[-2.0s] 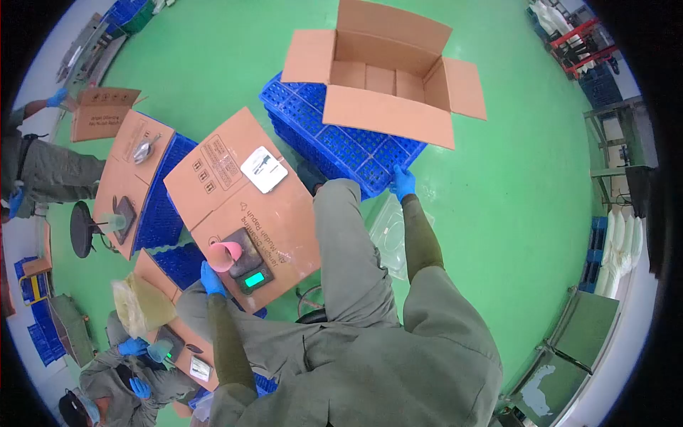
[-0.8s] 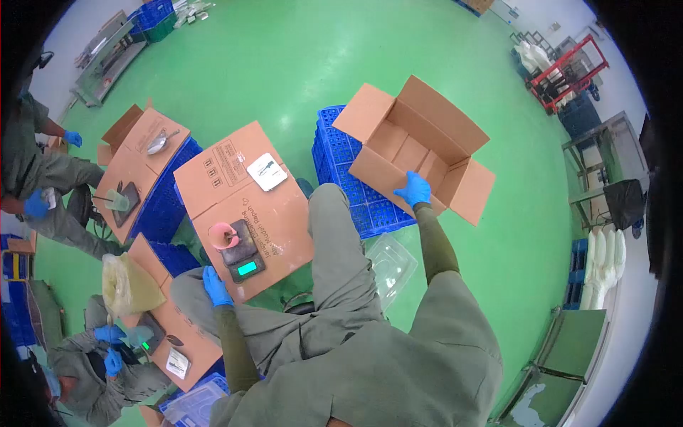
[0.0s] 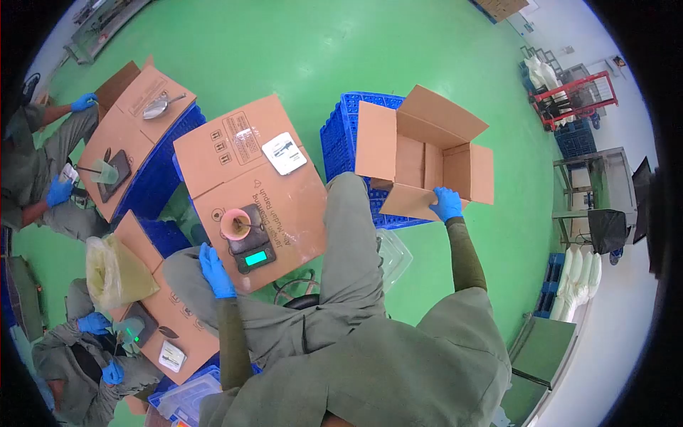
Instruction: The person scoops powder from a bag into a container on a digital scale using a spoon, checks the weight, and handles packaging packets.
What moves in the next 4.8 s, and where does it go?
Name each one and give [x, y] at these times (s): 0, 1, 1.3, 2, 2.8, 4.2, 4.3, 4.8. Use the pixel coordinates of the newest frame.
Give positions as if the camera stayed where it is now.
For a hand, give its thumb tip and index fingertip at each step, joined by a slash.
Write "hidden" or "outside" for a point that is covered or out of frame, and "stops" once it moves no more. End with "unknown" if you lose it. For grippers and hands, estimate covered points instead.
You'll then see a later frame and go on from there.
open cardboard box: [429, 156] [436, 182] [435, 184] [437, 176] stops
long-handled metal spoon: [246, 225] [246, 225] [246, 225] [246, 225] [243, 221] [242, 211] [244, 214] [240, 217]
left hand: [209, 250]/[204, 244] [225, 265]/[218, 255] [229, 268]/[221, 258] [229, 260]/[211, 249] [266, 267]/[233, 258] [234, 265]/[236, 271] [233, 266]/[234, 271] [240, 266]/[240, 267]
right hand: [430, 205]/[435, 192] [404, 175]/[416, 176] [399, 196]/[412, 198] [331, 203]/[341, 182] [258, 224]/[256, 224] [264, 222]/[257, 215] [259, 224]/[254, 215] [283, 169]/[286, 154]

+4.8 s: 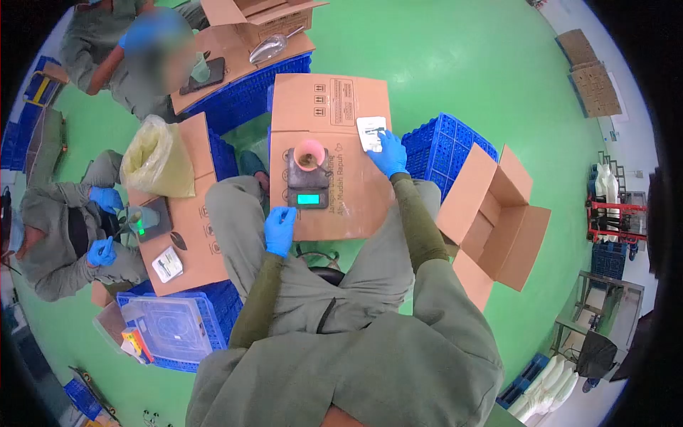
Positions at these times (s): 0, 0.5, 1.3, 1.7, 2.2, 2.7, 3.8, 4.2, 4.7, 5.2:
white printed packet: [372, 133] [368, 138] [374, 138] [385, 133] [342, 223] [340, 235] [339, 268] [296, 230] [265, 222] [258, 221]
left hand: [292, 211]/[290, 213] [298, 208]/[296, 209] [303, 215]/[300, 212] [309, 217]/[305, 214] [345, 216]/[346, 211] [340, 235]/[332, 240] [334, 286]/[344, 260] [300, 246]/[291, 226] [275, 230]/[261, 216] [271, 230]/[255, 214]
right hand: [373, 147]/[381, 135] [366, 141]/[381, 139] [385, 143]/[390, 145] [395, 141]/[396, 142] [356, 232]/[358, 226] [354, 241]/[356, 222] [341, 276]/[329, 250] [333, 182]/[345, 174] [323, 165]/[331, 169] [329, 157]/[336, 159]

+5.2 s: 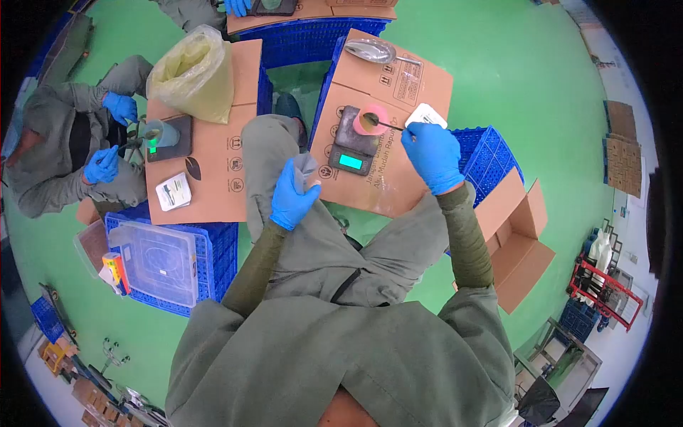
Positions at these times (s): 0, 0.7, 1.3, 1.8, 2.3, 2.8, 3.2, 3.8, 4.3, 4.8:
long-handled metal spoon: [390, 126] [247, 44] [192, 59] [192, 66] [199, 66] [201, 68] [277, 45] [403, 133] [397, 139] [395, 142]
white printed packet: [305, 171] [202, 104] [221, 105] [241, 129] [314, 167] [312, 181] [306, 179] [307, 181] [307, 180] [314, 179]
left hand: [318, 184]/[303, 162] [211, 110]/[189, 96] [220, 118]/[207, 113] [256, 142]/[233, 117] [328, 186]/[314, 146] [329, 200]/[316, 161] [319, 195]/[306, 159] [324, 198]/[313, 165] [328, 195]/[316, 165] [333, 196]/[322, 162]
right hand: [408, 133]/[413, 137] [276, 43]/[284, 46] [198, 59]/[207, 58] [205, 60]/[216, 62] [218, 58]/[224, 66] [221, 64]/[224, 71] [310, 51]/[307, 62] [423, 155]/[415, 159] [409, 157]/[411, 161] [405, 159]/[407, 163]

